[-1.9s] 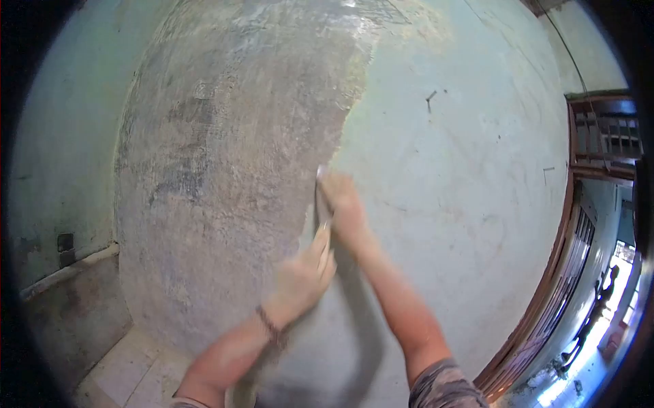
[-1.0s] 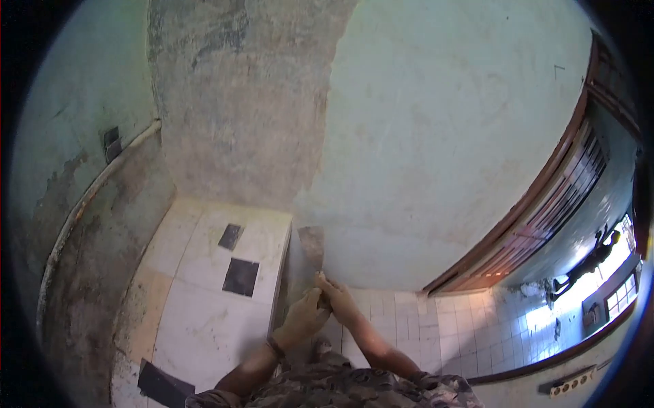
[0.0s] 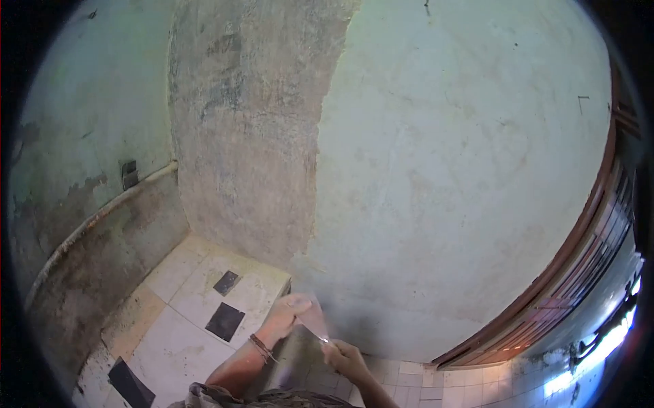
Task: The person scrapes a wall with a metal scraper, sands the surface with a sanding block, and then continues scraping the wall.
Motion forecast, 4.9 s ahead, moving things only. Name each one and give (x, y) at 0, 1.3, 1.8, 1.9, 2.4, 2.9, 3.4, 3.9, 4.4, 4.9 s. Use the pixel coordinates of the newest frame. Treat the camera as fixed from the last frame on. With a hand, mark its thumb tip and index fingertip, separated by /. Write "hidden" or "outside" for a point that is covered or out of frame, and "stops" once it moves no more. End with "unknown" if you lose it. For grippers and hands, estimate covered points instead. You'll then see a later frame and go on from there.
metal scraper with wooden handle: (317, 326) (200, 286) (199, 298) (199, 298) hidden hidden hidden hidden hidden hidden
small dark sanding pad: (227, 283) (226, 270) (248, 252) (253, 237) (343, 8) outside outside (327, 10) outside outside
left hand: (306, 301)/(310, 299) (214, 289)/(204, 283) (241, 262)/(243, 263) (251, 246)/(255, 244) (266, 252)/(264, 253) (324, 93)/(317, 68) unknown
right hand: (326, 346)/(322, 351) (230, 275)/(234, 273) (247, 269)/(242, 249) (254, 255)/(252, 233) (333, 19)/outside outside (335, 7)/outside (327, 23)/(332, 6) outside outside

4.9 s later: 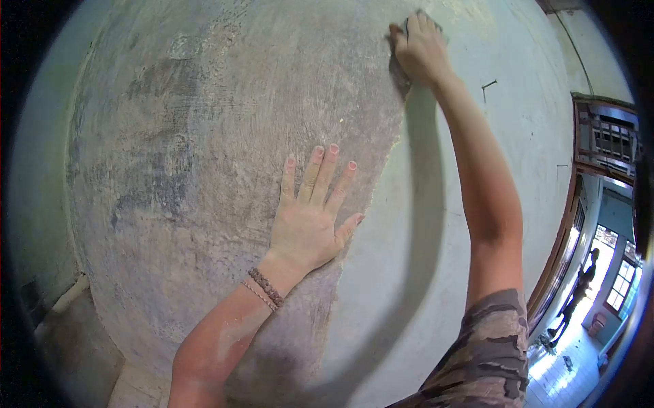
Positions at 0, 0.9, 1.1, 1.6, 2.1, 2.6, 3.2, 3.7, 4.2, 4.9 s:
small dark sanding pad: (421, 28) (397, 66) (403, 18) (402, 53) (382, 85) (401, 17) (400, 60) (412, 17) (395, 28) outside
right hand: (390, 32)/(410, 16) (363, 89)/(384, 66) (377, 14)/(397, 3) (365, 68)/(386, 36) (338, 119)/(365, 80) (369, 32)/(380, 14) (363, 75)/(385, 41) (379, 23)/(396, 9) (358, 39)/(380, 14) outside

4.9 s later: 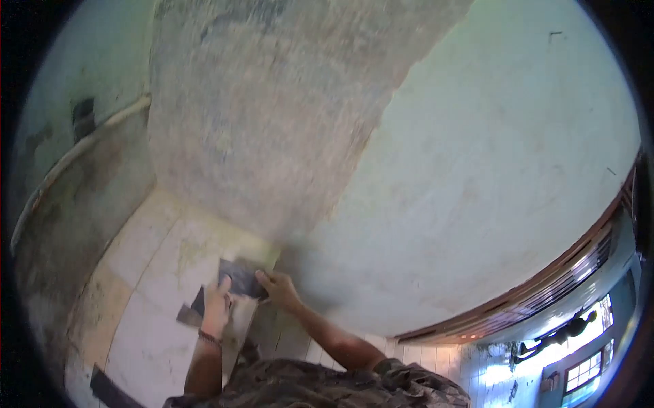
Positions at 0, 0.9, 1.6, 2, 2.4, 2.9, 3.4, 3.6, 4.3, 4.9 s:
metal scraper with wooden handle: (190, 317) (199, 323) (289, 313) (368, 298) (370, 267) (342, 230) (352, 222) (347, 227) (357, 213) (355, 221)
small dark sanding pad: (242, 278) (163, 304) (158, 310) (158, 310) (158, 310) (158, 310) hidden hidden hidden hidden
left hand: (224, 277)/(231, 276) (162, 314)/(165, 314) (234, 300)/(234, 300) (342, 268)/(343, 257) (328, 242)/(327, 245) (335, 227)/(336, 239) (342, 224)/(336, 233) (339, 227)/(331, 238) (347, 215)/(341, 223) (345, 224)/(343, 220)
right hand: (259, 273)/(258, 282) (221, 337)/(224, 333) (285, 325)/(290, 333) (348, 315)/(349, 324) (357, 286)/(346, 291) (329, 249)/(320, 251) (337, 239)/(329, 242) (329, 245)/(322, 248) (336, 231)/(330, 233) (340, 231)/(335, 234)

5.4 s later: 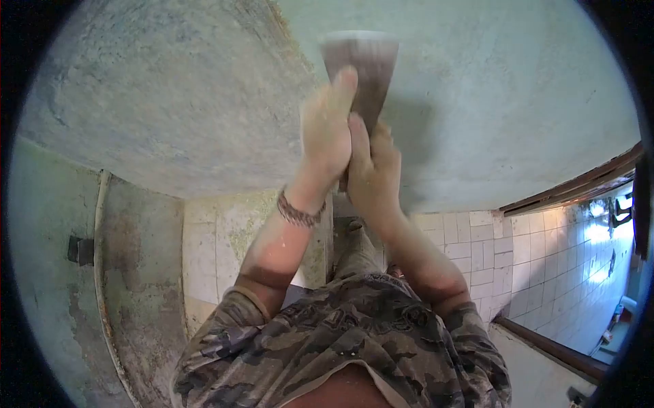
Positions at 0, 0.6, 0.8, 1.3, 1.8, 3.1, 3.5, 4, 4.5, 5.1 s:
metal scraper with wooden handle: (365, 97) (365, 125) (369, 87) (370, 126) (362, 49) outside outside outside hidden outside
left hand: (352, 96)/(365, 96) (350, 97)/(367, 119) (357, 79)/(362, 107) (357, 99)/(355, 121) (342, 28)/(362, 63) outside outside outside unknown
right hand: (354, 133)/(351, 129) (368, 153)/(353, 169) (363, 134)/(347, 147) (357, 152)/(354, 147) (360, 106)/(336, 123) outside outside (342, 21)/(325, 36) outside outside/(305, 2)

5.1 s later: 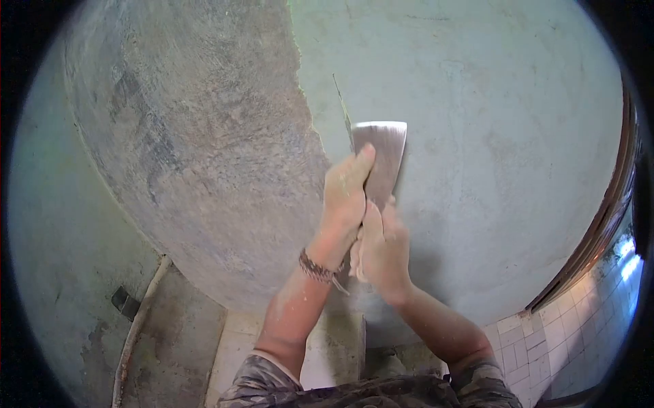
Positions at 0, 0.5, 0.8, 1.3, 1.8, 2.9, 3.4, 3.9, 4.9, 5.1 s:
metal scraper with wooden handle: (379, 171) (372, 133) (369, 119) (394, 205) (390, 304) (392, 283) (395, 284) (394, 277) stops
left hand: (365, 138)/(374, 157) (350, 103)/(370, 123) (350, 84)/(371, 106) (386, 203)/(383, 198) (381, 289)/(389, 289) (387, 273)/(393, 276) (388, 270)/(394, 275) (390, 269)/(395, 272) (382, 260)/(391, 267) (383, 256)/(388, 264)
right hand: (369, 195)/(359, 196) (359, 162)/(346, 164) (356, 143)/(340, 152) (385, 236)/(373, 236) (391, 321)/(387, 329) (390, 300)/(387, 306) (392, 298)/(388, 303) (388, 298)/(390, 293) (390, 304)/(380, 302) (389, 301)/(383, 292)

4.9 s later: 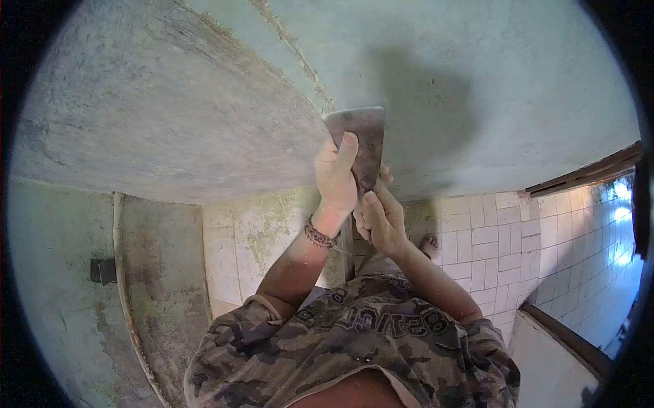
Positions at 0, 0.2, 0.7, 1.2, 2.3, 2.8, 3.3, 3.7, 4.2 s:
metal scraper with wooden handle: (364, 155) (364, 150) (366, 156) (354, 126) (334, 102) (358, 127) (330, 91) (306, 59) (329, 98)
left hand: (347, 130)/(366, 137) (346, 124)/(361, 132) (347, 125)/(365, 140) (328, 100)/(359, 120) (299, 67)/(340, 88) (327, 81)/(358, 101) (291, 56)/(336, 77) (262, 21)/(323, 58) (284, 34)/(334, 60)
right hand: (369, 195)/(355, 187) (367, 192)/(357, 173) (366, 196)/(373, 162) (359, 190)/(372, 152) (345, 190)/(354, 146) (362, 189)/(352, 149) (338, 178)/(345, 123) (317, 163)/(317, 106) (334, 172)/(315, 144)

